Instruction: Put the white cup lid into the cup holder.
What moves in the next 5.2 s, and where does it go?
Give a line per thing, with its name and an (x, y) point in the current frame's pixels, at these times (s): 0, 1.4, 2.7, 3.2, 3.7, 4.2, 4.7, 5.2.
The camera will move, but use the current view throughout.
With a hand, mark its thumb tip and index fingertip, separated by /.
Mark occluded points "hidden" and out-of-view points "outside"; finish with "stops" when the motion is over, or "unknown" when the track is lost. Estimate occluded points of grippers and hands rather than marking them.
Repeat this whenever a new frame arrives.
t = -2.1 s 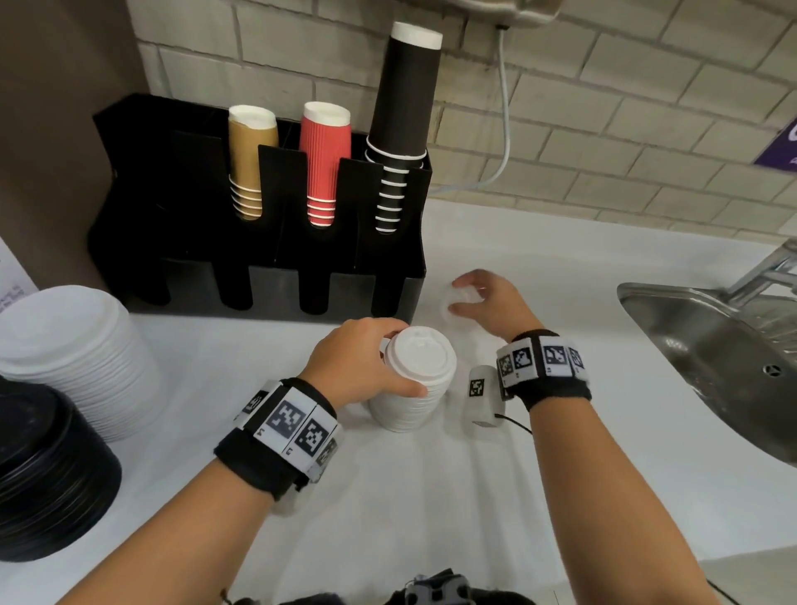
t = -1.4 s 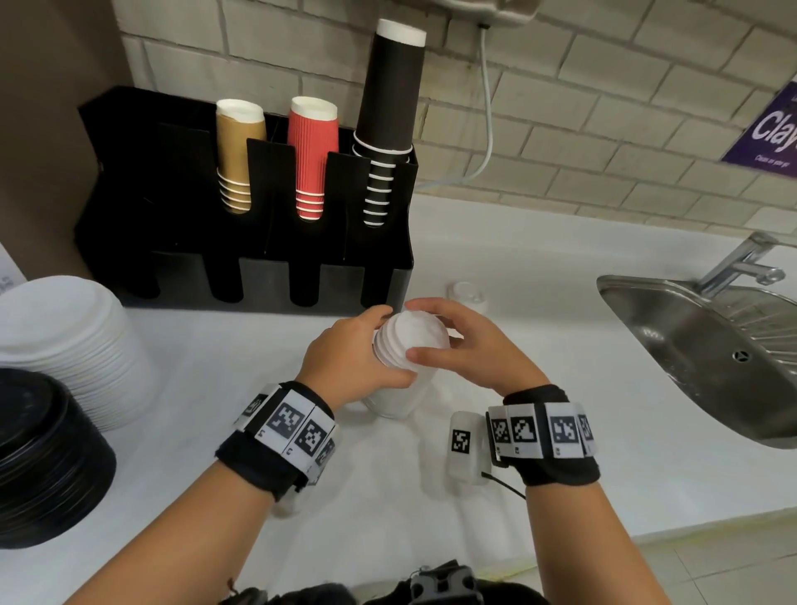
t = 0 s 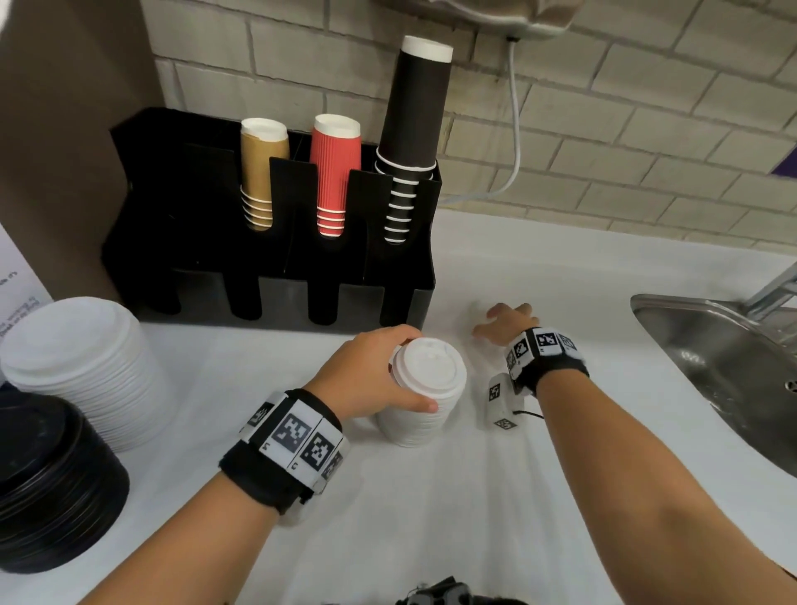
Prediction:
stack of small white lids: (422, 393) (410, 403) (440, 349) (435, 347) (387, 346) stops
single white lid: (488, 317) (430, 362) hidden hidden hidden hidden hidden hidden
small bunch of white lids: hidden hidden hidden (453, 295) (290, 314) (244, 327) (231, 294) (229, 254)
left hand: (438, 407)/(431, 346) (441, 406)/(389, 289) (363, 364)/(351, 339) (332, 343)/(327, 320) (295, 305)/(321, 271) (260, 325)/(284, 286) (241, 294)/(266, 262) (207, 302)/(207, 286)
right hand: (476, 333)/(492, 319) (422, 384)/(412, 337) (448, 352)/(432, 286) (449, 329)/(432, 275) (307, 355)/(287, 267) (274, 347)/(261, 275) (251, 330)/(235, 256) (245, 284)/(243, 230)

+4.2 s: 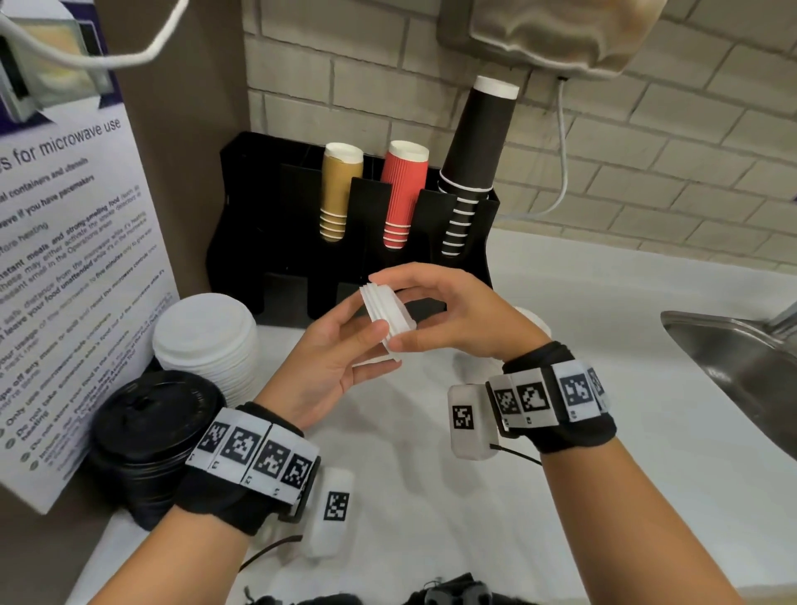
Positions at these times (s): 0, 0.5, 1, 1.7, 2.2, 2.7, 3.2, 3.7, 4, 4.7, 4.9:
small bunch of white lids: (387, 317) (368, 291) (321, 260) (325, 284) (328, 302) stops
small bunch of white lids: hidden hidden hidden hidden hidden (514, 323) (432, 316) (428, 338) (436, 338) (412, 330) (392, 316)
left hand: (385, 319)/(389, 288) (365, 292)/(369, 268) (316, 301)/(318, 287) (309, 325)/(315, 315) (323, 333)/(335, 323) (347, 334)/(363, 325) (430, 325)/(418, 286) (424, 347)/(413, 304) (435, 354)/(422, 305) (413, 339)/(394, 295) (391, 326)/(366, 284)
right hand: (390, 339)/(374, 277) (366, 324)/(351, 261) (326, 288)/(324, 240) (318, 314)/(328, 310) (456, 301)/(462, 267) (493, 352)/(495, 305) (411, 350)/(407, 285) (417, 376)/(412, 303) (423, 380)/(416, 303) (403, 369)/(402, 301) (383, 352)/(381, 293)

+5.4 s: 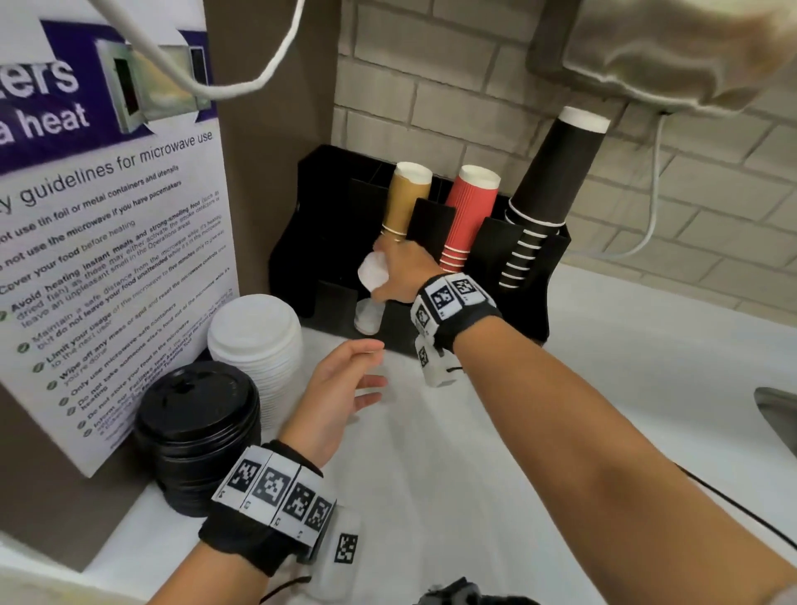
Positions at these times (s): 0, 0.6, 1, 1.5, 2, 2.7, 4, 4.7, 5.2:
small bunch of white lids: (374, 271) (362, 316) (361, 318) (375, 307) stops
small bunch of white lids: hidden hidden hidden hidden (564, 389) (490, 368) (451, 371) (368, 279) (360, 296)
left hand: (378, 355)/(388, 346) (376, 364)/(387, 355) (377, 362)/(387, 354) (387, 358)/(398, 351) (411, 363)/(422, 359) (479, 397)/(452, 307) (452, 411)/(426, 316) (406, 373)/(406, 354) (397, 369)/(399, 351)
right hand: (374, 298)/(378, 252) (371, 318)/(362, 282) (371, 328)/(370, 305) (455, 319)/(462, 292) (525, 402)/(551, 359) (451, 372)/(461, 311) (425, 389)/(436, 340) (370, 302)/(374, 261) (369, 321)/(367, 278)

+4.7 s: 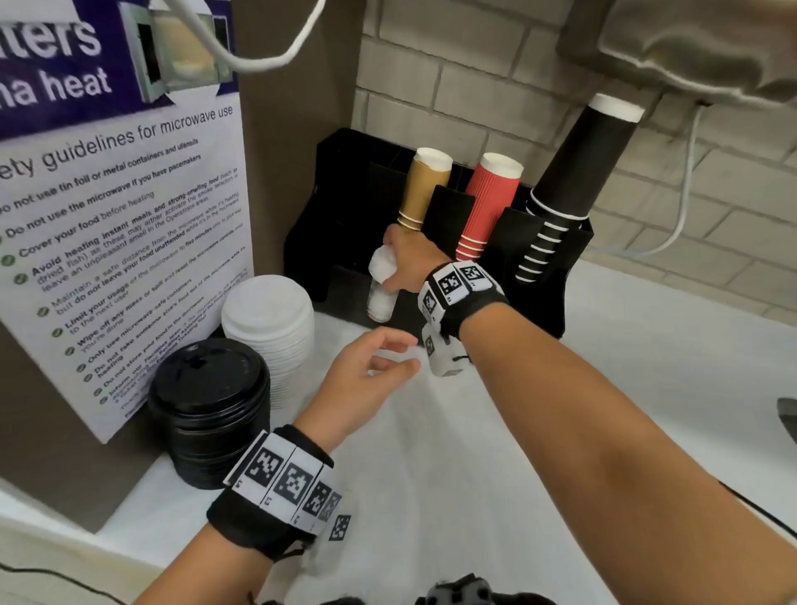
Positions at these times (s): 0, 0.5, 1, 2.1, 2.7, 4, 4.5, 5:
small bunch of white lids: (382, 264) (374, 282) (375, 282) (395, 288) stops
small bunch of white lids: hidden hidden hidden (567, 377) (449, 350) (443, 348) (431, 234) (379, 269)
left hand: (417, 361)/(418, 342) (407, 357)/(411, 339) (401, 346)/(406, 334) (420, 361)/(427, 346) (449, 383)/(434, 307) (452, 395)/(430, 297) (416, 343)/(407, 308) (412, 356)/(412, 334)
right hand: (383, 289)/(389, 248) (381, 308)/(381, 265) (371, 299)/(385, 270) (539, 397)/(551, 353) (424, 370)/(432, 308) (427, 378)/(434, 306) (407, 258)/(425, 207) (388, 292)/(374, 245)

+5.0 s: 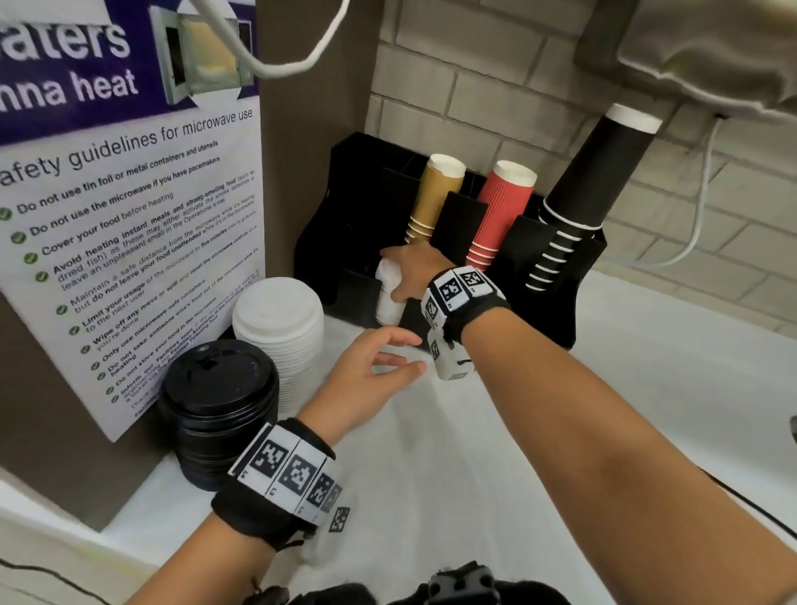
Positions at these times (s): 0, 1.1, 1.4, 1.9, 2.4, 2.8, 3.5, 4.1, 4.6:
small bunch of white lids: (390, 273) (405, 277) stops
small bunch of white lids: hidden hidden (558, 405) (559, 403) (471, 359) (461, 358) (446, 339) (399, 260) (388, 268)
left hand: (422, 362)/(422, 340) (431, 375)/(432, 366) (437, 374)/(441, 367) (450, 382)/(453, 371) (476, 397)/(455, 312) (468, 402)/(443, 309) (460, 393)/(422, 293) (424, 361)/(424, 334) (422, 362)/(423, 336)
right hand: (397, 297)/(385, 249) (467, 330)/(488, 301) (531, 432)/(546, 377) (541, 427)/(546, 379) (453, 377)/(454, 317) (454, 375)/(452, 315) (433, 360)/(438, 303) (403, 281)/(393, 235) (402, 281)/(401, 244)

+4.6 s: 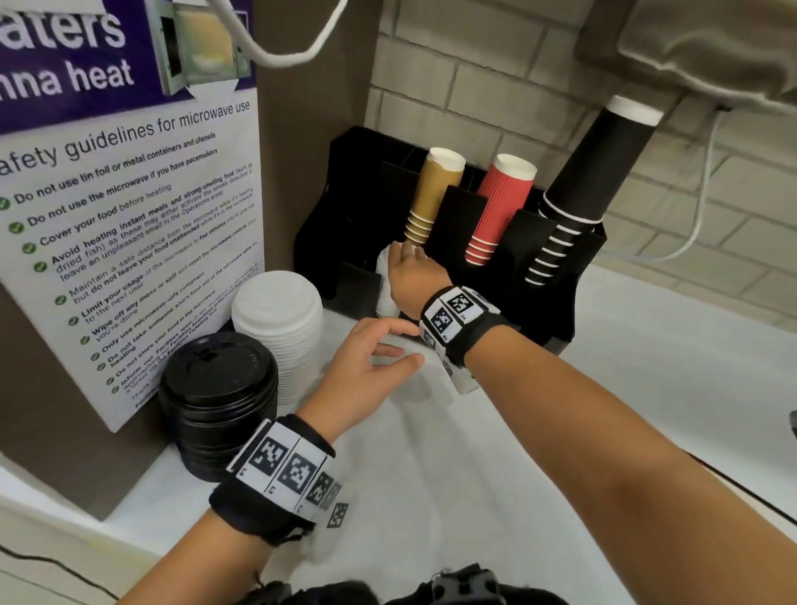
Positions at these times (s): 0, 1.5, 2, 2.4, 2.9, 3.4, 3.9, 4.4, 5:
stack of small white lids: hidden (542, 401) (470, 361) (475, 369) (470, 363) (455, 340) (427, 227) (400, 239) (395, 251)
small bunch of white lids: (387, 262) (407, 257) (407, 257) (407, 257) (407, 257) (407, 257) (407, 257) (407, 257) hidden
left hand: (421, 355)/(422, 330) (436, 362)/(437, 343) (466, 393)/(450, 304) (474, 403)/(456, 309) (470, 397)/(449, 306) (460, 376)/(434, 284) (426, 364)/(426, 337) (424, 366)/(423, 342) (436, 364)/(440, 339)
right hand: (401, 275)/(400, 238) (525, 426)/(522, 375) (453, 371)/(444, 314) (452, 381)/(453, 314) (448, 380)/(454, 312) (430, 361)/(439, 301) (415, 253)/(427, 206) (403, 286)/(403, 233) (396, 277)/(394, 259)

